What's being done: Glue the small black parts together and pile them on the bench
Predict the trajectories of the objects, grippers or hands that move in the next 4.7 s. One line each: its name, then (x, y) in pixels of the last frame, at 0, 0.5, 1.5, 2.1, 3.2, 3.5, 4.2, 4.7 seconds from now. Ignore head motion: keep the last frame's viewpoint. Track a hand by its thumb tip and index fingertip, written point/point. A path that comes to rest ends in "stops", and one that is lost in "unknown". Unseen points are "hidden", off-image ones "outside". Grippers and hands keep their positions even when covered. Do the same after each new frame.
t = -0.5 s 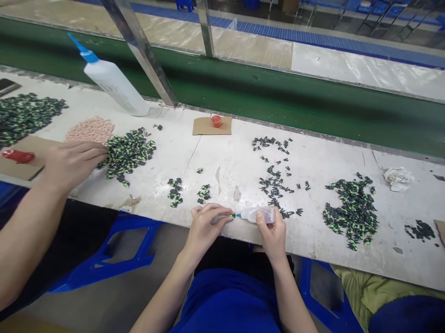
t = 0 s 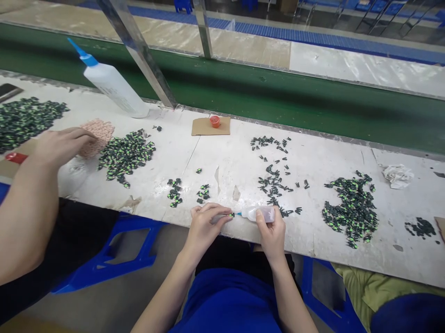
small glue bottle with blue tip: (259, 214) (243, 197) (239, 193) stops
small black and green part: (232, 215) (229, 215) (252, 229) (253, 227) (263, 225) (263, 227) (264, 226) (267, 231)
tiny black piece: hidden hidden hidden (291, 217) (267, 224) (266, 225) (265, 225) (269, 231)
left hand: (230, 215)/(231, 215) (226, 215)/(229, 216) (249, 229)/(257, 226) (249, 228)/(253, 226) (258, 228)/(261, 225) (260, 230)/(264, 227) (262, 230)/(265, 225) (264, 232)/(271, 230)
right hand: (258, 211)/(263, 219) (236, 201)/(249, 192) (287, 212)/(280, 211) (293, 222)/(293, 216) (272, 227)/(267, 223) (268, 228)/(264, 225) (269, 230)/(266, 229) (271, 235)/(271, 220)

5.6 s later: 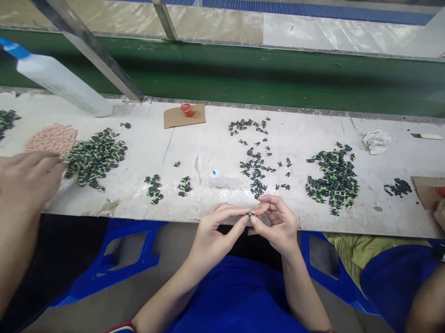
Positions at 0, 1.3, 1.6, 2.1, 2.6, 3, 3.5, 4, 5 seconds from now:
small glue bottle with blue tip: (216, 178) (216, 178) (216, 178) (216, 178) (217, 179) (232, 193) (322, 220) (335, 229) (278, 200)
small black and green part: (249, 214) (317, 194) hidden hidden hidden hidden hidden hidden hidden
small black and green part: hidden hidden hidden hidden hidden hidden hidden (264, 171) (239, 193)
left hand: (246, 217)/(252, 213) (226, 208)/(225, 200) (211, 204)/(209, 198) (181, 191)/(184, 188) (183, 177)/(190, 178) (183, 179)/(192, 177) (192, 174)/(192, 172) (271, 174)/(276, 158) (229, 197)/(231, 200)
right hand: (250, 216)/(257, 201) (318, 197)/(316, 195) (286, 176)/(297, 159) (237, 195)/(245, 169) (213, 189)/(221, 174) (232, 204)/(238, 194) (332, 221)/(316, 210) (345, 228)/(322, 214) (282, 199)/(280, 198)

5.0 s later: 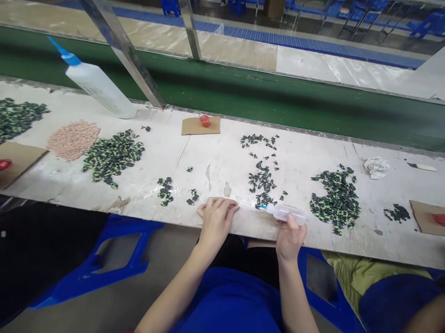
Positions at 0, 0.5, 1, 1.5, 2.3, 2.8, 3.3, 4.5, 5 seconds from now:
small glue bottle with blue tip: (286, 214) (269, 216) (265, 214) (264, 213) (264, 213) (275, 207) (237, 193) stops
small black and green part: (248, 203) (237, 210) (238, 211) (239, 211) (239, 211) (238, 211) (223, 215) (252, 218) (257, 220)
left hand: (235, 207)/(237, 209) (233, 207)/(239, 199) (235, 209)/(239, 212) (235, 210)/(238, 213) (235, 210)/(238, 213) (236, 211)/(239, 210) (218, 216)/(222, 215) (249, 219)/(256, 217) (255, 223)/(259, 220)
right hand: (288, 213)/(286, 213) (266, 214)/(268, 214) (261, 212)/(263, 215) (262, 211)/(265, 218) (262, 211)/(266, 220) (271, 210)/(276, 210) (236, 205)/(248, 184) (257, 220)/(252, 217) (262, 227)/(266, 211)

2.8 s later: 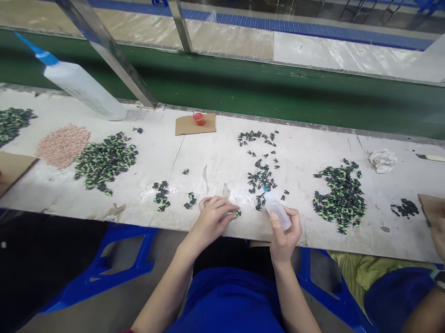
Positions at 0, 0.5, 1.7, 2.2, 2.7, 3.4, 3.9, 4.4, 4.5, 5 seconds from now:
small glue bottle with blue tip: (276, 209) (235, 195) (234, 194) (234, 194) (234, 194) (234, 194) (248, 203) (268, 214) (264, 215) (262, 214)
small black and green part: (238, 213) (220, 218) (250, 220) (255, 221) (257, 227) (310, 194) stops
small black and green part: hidden hidden hidden hidden hidden hidden (208, 193) (235, 212) stops
tiny black piece: hidden hidden (255, 221) (259, 225) (262, 230) hidden hidden hidden hidden hidden
left hand: (235, 213)/(239, 212) (217, 220)/(221, 219) (248, 225)/(256, 222) (255, 229)/(259, 225) (260, 233)/(263, 231) (192, 193)/(191, 195) (207, 195)/(213, 197) (233, 214)/(236, 209) stops
right hand: (272, 213)/(277, 211) (235, 208)/(246, 185) (257, 225)/(251, 222) (263, 232)/(266, 216) (261, 232)/(260, 220) (248, 208)/(261, 190) (240, 212)/(250, 204) (268, 211)/(269, 216) (264, 212)/(267, 219) (261, 211)/(264, 220)

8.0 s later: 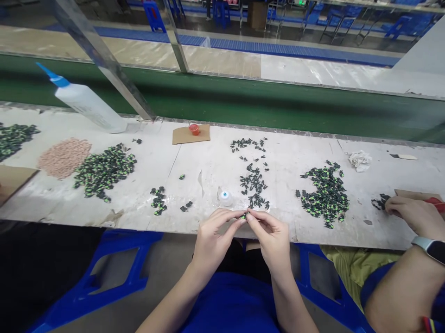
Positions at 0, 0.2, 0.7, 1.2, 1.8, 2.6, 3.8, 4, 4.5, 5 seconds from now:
small glue bottle with blue tip: (225, 197) (225, 197) (225, 197) (225, 197) (225, 197) (250, 205) (241, 213) (241, 213) (242, 213) (256, 206)
small black and green part: (245, 215) (247, 214) (247, 219) (251, 224) (297, 200) hidden hidden hidden hidden hidden
small black and green part: (189, 204) (189, 204) (189, 204) (189, 204) (189, 204) (221, 210) stops
tiny black piece: (247, 212) (249, 213) (250, 219) (254, 225) hidden hidden hidden hidden hidden hidden
left hand: (242, 219)/(246, 215) (245, 220)/(248, 215) (244, 222)/(237, 207) (247, 227)/(230, 215) (214, 220)/(217, 216) (219, 211)/(222, 209) stops
right hand: (247, 217)/(244, 214) (249, 217)/(247, 214) (252, 223)/(253, 208) (253, 226)/(256, 218) (297, 203)/(296, 198) (244, 213)/(251, 205) (240, 210)/(241, 218) (240, 210)/(242, 219) (241, 211)/(243, 221) (251, 206)/(253, 204)

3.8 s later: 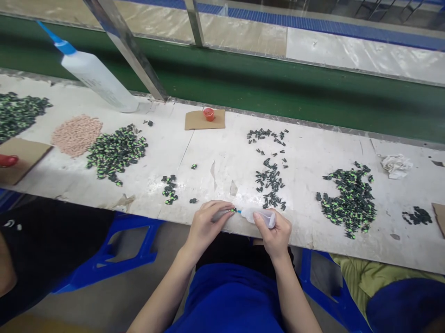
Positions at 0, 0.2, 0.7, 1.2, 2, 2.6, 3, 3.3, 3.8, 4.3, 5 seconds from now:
small glue bottle with blue tip: (259, 216) (259, 217) (259, 217) (276, 211) (239, 192) stops
small black and green part: (234, 210) (234, 210) (234, 210) (234, 210) (237, 217) (254, 225) (255, 225) (256, 226) (257, 225) (260, 229) (258, 225)
tiny black piece: hidden hidden hidden hidden (284, 205) (288, 208) (263, 222) stops
left hand: (233, 212)/(234, 207) (232, 212)/(235, 207) (232, 212)/(234, 207) (232, 212)/(234, 205) (232, 219)/(234, 217) (245, 224)/(254, 220) (248, 224)/(255, 217) (249, 225)/(257, 220) (253, 227)/(257, 220) (255, 230)/(260, 226) (250, 228)/(245, 201)
right hand: (256, 212)/(256, 220) (257, 212)/(257, 221) (256, 213)/(258, 223) (269, 210)/(271, 206) (285, 206)/(288, 205) (293, 210)/(285, 209) (269, 224)/(263, 220) (262, 224)/(257, 223) (262, 227)/(260, 225) (261, 230)/(265, 227) (264, 224)/(261, 218)

